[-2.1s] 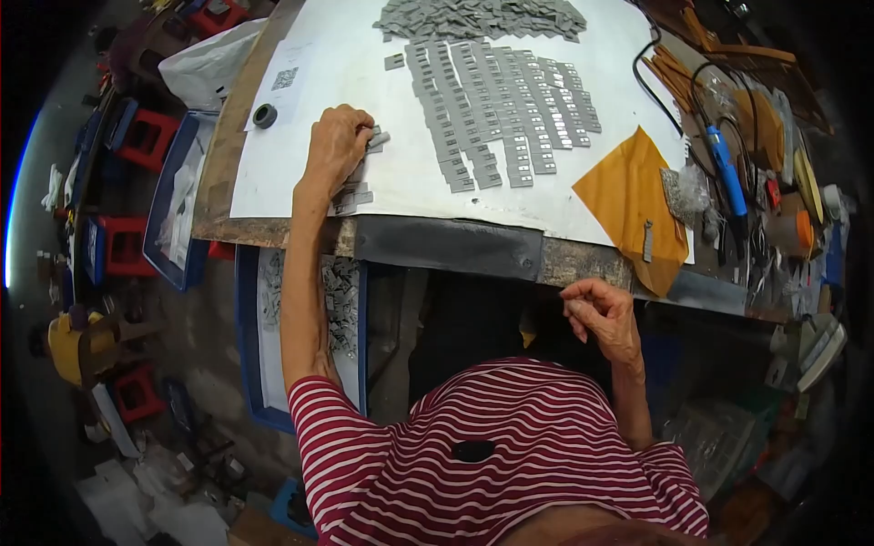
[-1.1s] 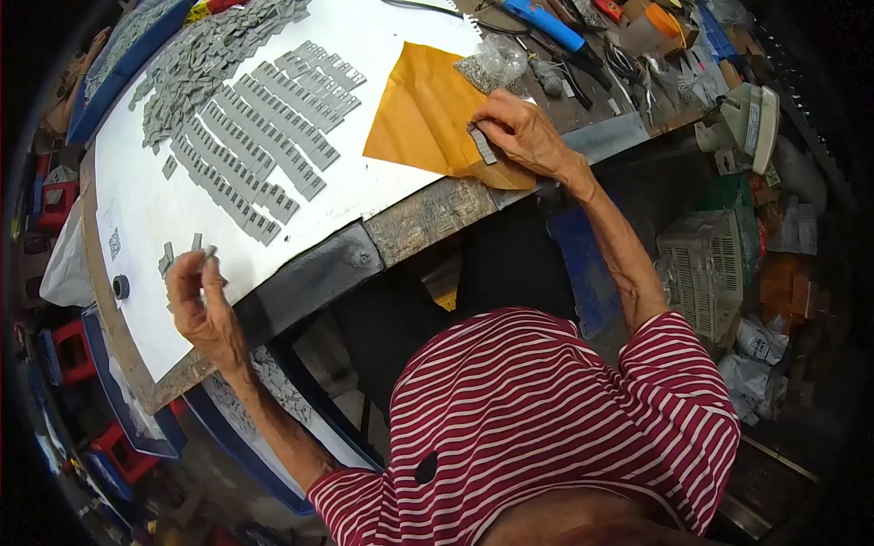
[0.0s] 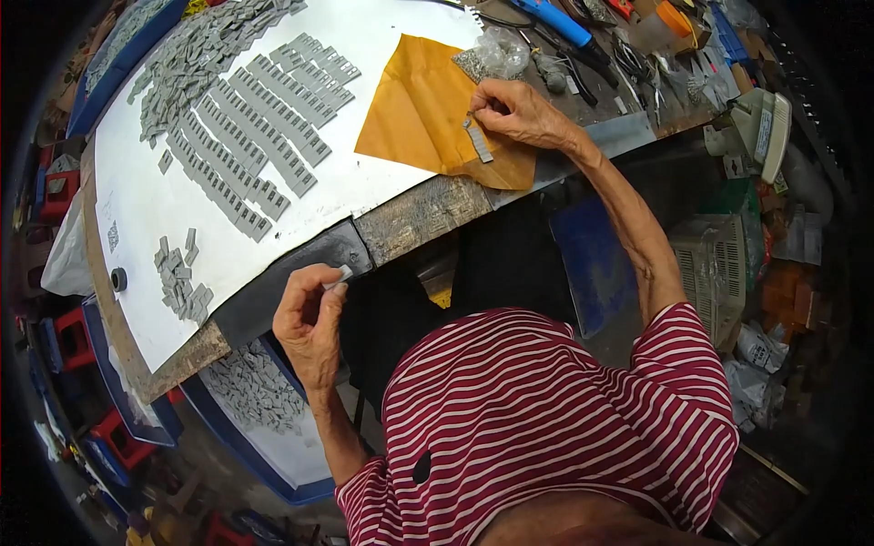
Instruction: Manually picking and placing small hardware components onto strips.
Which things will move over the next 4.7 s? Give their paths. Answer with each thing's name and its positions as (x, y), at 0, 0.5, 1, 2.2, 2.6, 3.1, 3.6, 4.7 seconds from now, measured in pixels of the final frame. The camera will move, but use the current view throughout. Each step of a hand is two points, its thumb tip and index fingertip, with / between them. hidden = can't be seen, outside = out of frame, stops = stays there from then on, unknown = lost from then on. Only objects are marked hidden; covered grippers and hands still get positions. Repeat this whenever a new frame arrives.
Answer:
small gray plastic strip: (337, 276) (365, 272) (382, 247) (376, 237) (380, 237) (382, 239) (367, 235) (176, 168)
tiny metal clip: (471, 115) (471, 118) (465, 131) (388, 230) (390, 232) (389, 234) (375, 229) (183, 162)
left hand: (338, 285)/(334, 277) (369, 282)/(364, 271) (385, 254)/(382, 238) (381, 243)/(372, 223) (386, 243)/(379, 223) (387, 245)/(380, 223) (369, 247)/(358, 229) (181, 173)/(174, 171)
right hand: (481, 111)/(483, 110) (480, 116)/(483, 112) (474, 129)/(480, 136) (393, 226)/(394, 220) (397, 226)/(396, 224) (396, 228)/(396, 228) (385, 220)/(386, 221) (440, 230)/(431, 232)

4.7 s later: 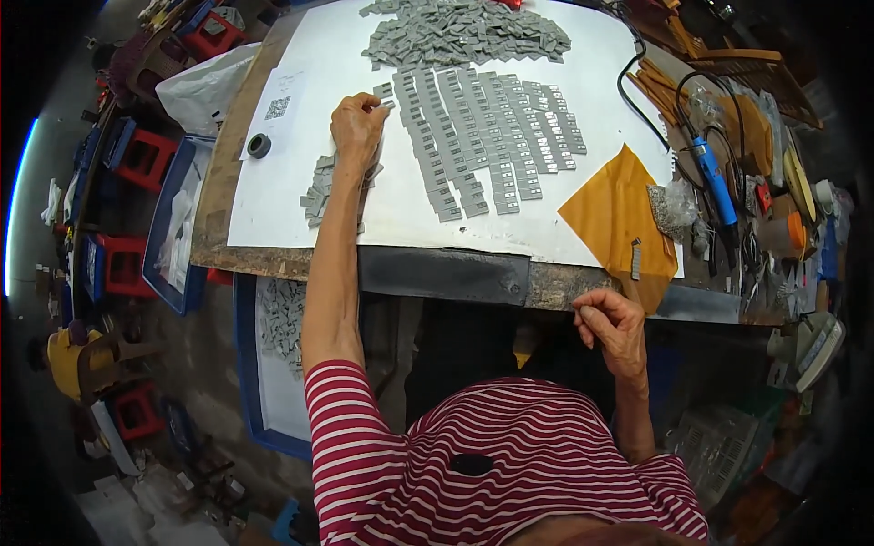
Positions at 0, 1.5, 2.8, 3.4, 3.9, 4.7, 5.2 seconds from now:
small gray plastic strip: hidden hidden (434, 256) (497, 287) (517, 296) (531, 285) (536, 286)
left hand: (383, 111)/(375, 104) (370, 165)/(367, 162) (428, 253)/(421, 239) (493, 283)/(487, 261) (515, 294)/(513, 274) (525, 284)/(522, 278) (530, 287)/(531, 275)
right hand: (585, 308)/(576, 305) (594, 316)/(587, 311) (640, 238)/(644, 236) (643, 238)/(648, 236) (643, 238)/(648, 235) stops

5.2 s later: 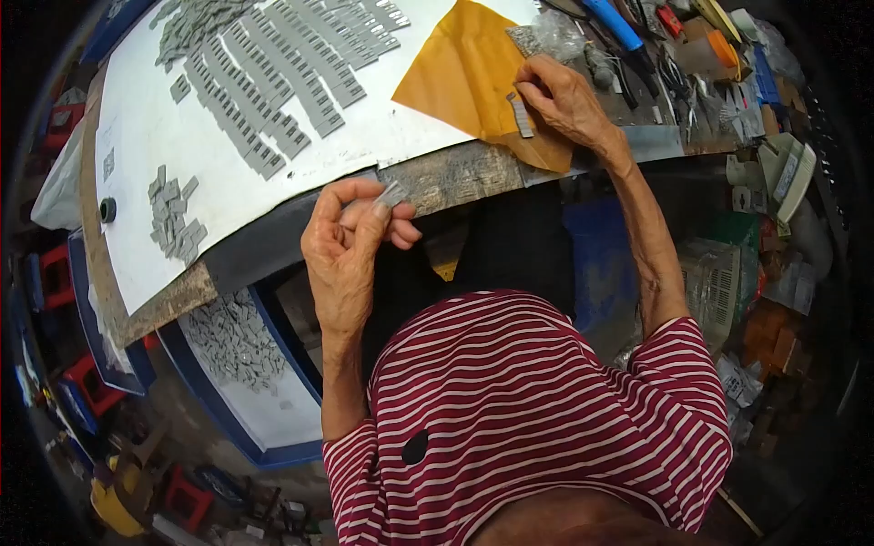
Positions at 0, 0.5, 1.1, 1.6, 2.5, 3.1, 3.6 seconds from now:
small gray plastic strip: (391, 197) (387, 190) (409, 184) (414, 180) (421, 192) (418, 187) (309, 151)
tiny metal clip: hidden (518, 83) (521, 86) (425, 174) (428, 188) (424, 184) (320, 145)
left hand: (381, 203)/(381, 187) (381, 199)/(382, 181) (399, 191)/(402, 173) (406, 192)/(403, 170) (415, 200)/(418, 181) (412, 198)/(411, 176) (308, 165)/(302, 151)
right hand: (525, 85)/(529, 78) (527, 85)/(531, 78) (529, 90)/(522, 84) (438, 173)/(433, 168) (437, 187)/(437, 181) (431, 173)/(430, 174) (417, 149)/(411, 159)

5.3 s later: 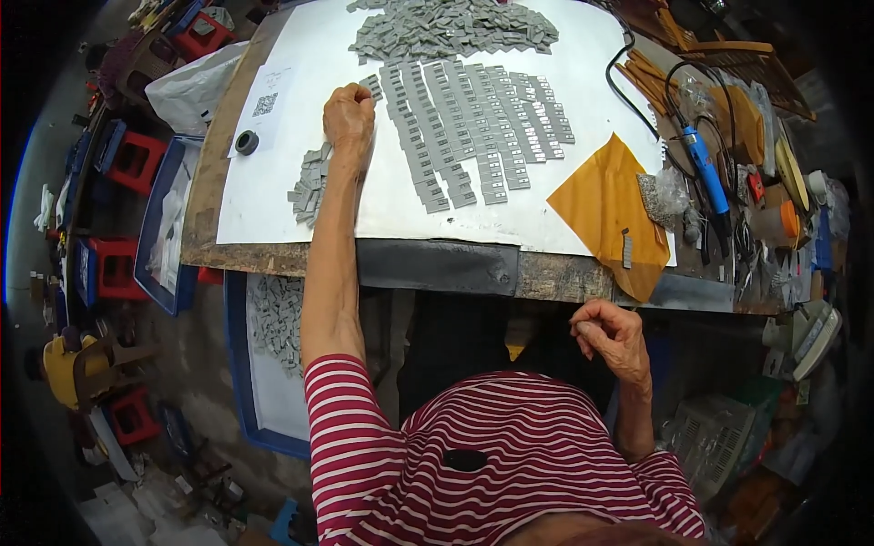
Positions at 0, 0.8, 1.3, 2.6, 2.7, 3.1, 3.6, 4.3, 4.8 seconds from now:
small gray plastic strip: hidden hidden (354, 172) (432, 270) (432, 274) (438, 280) (439, 282) (442, 284) (482, 293)
left hand: (367, 102)/(367, 97) (353, 174)/(353, 167) (348, 175)/(345, 167) (432, 278)/(427, 256) (432, 282)/(428, 259) (436, 286)/(433, 265) (441, 287)/(436, 267) (441, 288)/(435, 269) (481, 295)/(475, 278)
right hand: (582, 324)/(576, 323) (578, 327)/(573, 326) (654, 250)/(649, 251) (627, 223)/(632, 217) (628, 222)/(633, 217) (628, 226)/(632, 219) (633, 224)/(638, 219) stops

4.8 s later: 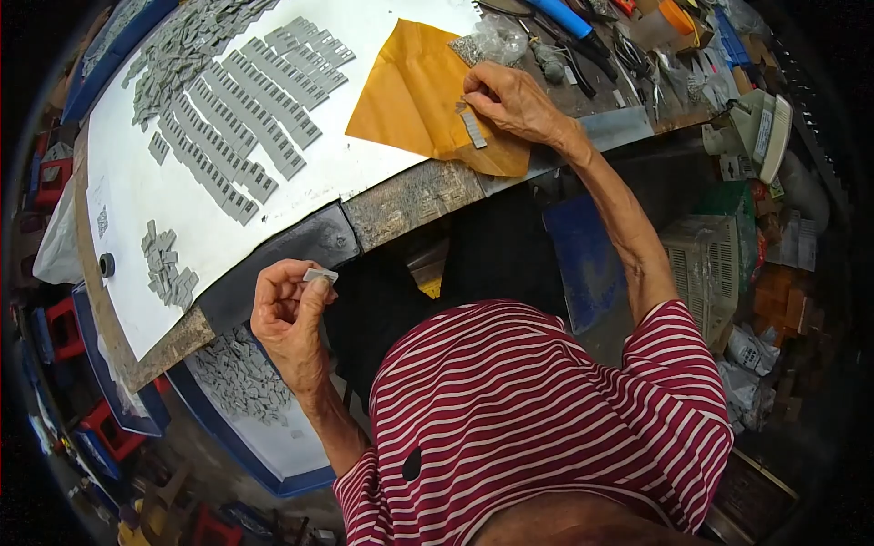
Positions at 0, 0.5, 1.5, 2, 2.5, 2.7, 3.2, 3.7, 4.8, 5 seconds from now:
small gray plastic strip: (320, 276) (336, 273) (376, 264) (378, 219) (370, 226) (360, 229) (352, 240) (372, 242) hidden hidden
tiny metal clip: hidden (466, 97) (445, 145) (393, 196) (394, 215) (384, 217) (381, 228) (402, 231) (409, 241) (409, 244)
left hand: (319, 278)/(305, 266) (337, 277)/(324, 265) (377, 267)/(366, 242) (374, 223)/(379, 204) (382, 225)/(379, 216) (375, 223)/(373, 219) (368, 228)/(373, 233) (391, 232)/(391, 239) (396, 242)/(404, 250) (398, 245)/(405, 256)
right hand: (472, 93)/(478, 88) (476, 93)/(480, 88) (459, 144)/(451, 137) (413, 195)/(406, 184) (409, 210)/(400, 208) (401, 203)/(391, 212) (400, 214)/(384, 220) (412, 220)/(406, 229) (419, 231)/(414, 240) (422, 235)/(418, 246)

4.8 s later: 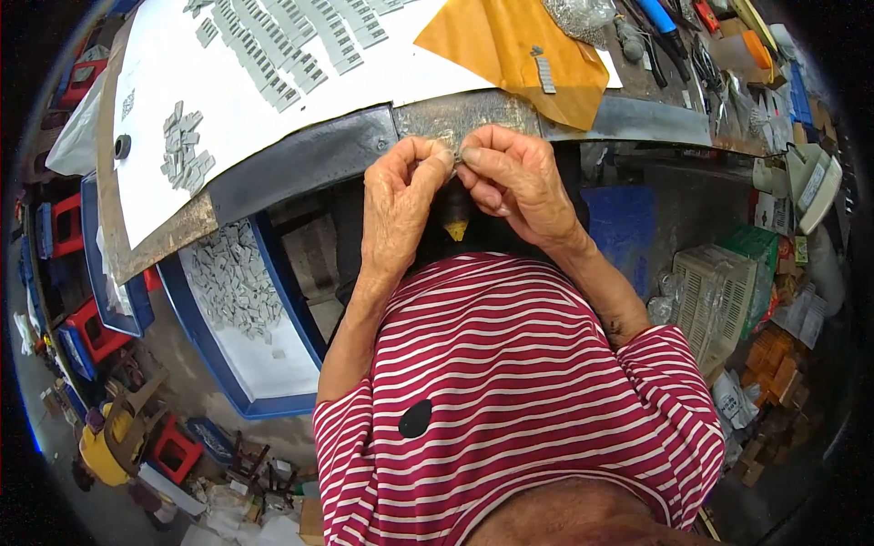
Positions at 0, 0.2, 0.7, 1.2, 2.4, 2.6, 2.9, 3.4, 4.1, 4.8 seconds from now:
small gray plastic strip: hidden hidden (431, 182) (453, 190) (447, 182) (450, 183) (452, 186) (452, 190) (439, 180) (320, 89)
tiny metal clip: (457, 158) (456, 162) (461, 178) (469, 178) (456, 181) (457, 183) (458, 186) (457, 191) (447, 180) (327, 84)
left hand: (444, 156)/(449, 168) (445, 160)/(448, 175) (453, 174)/(451, 187) (447, 182)/(455, 182) (444, 187)/(446, 168) (446, 188)/(451, 170) (449, 190)/(453, 173) (448, 192)/(455, 180) (436, 192)/(433, 166) (314, 99)/(307, 83)
right hand: (472, 150)/(462, 160) (473, 156)/(465, 167) (472, 174)/(467, 184) (481, 171)/(473, 181) (469, 176)/(470, 184) (468, 179)/(471, 187) (468, 180)/(470, 187) (465, 185)/(466, 191) (453, 166)/(459, 180) (439, 101)/(430, 116)

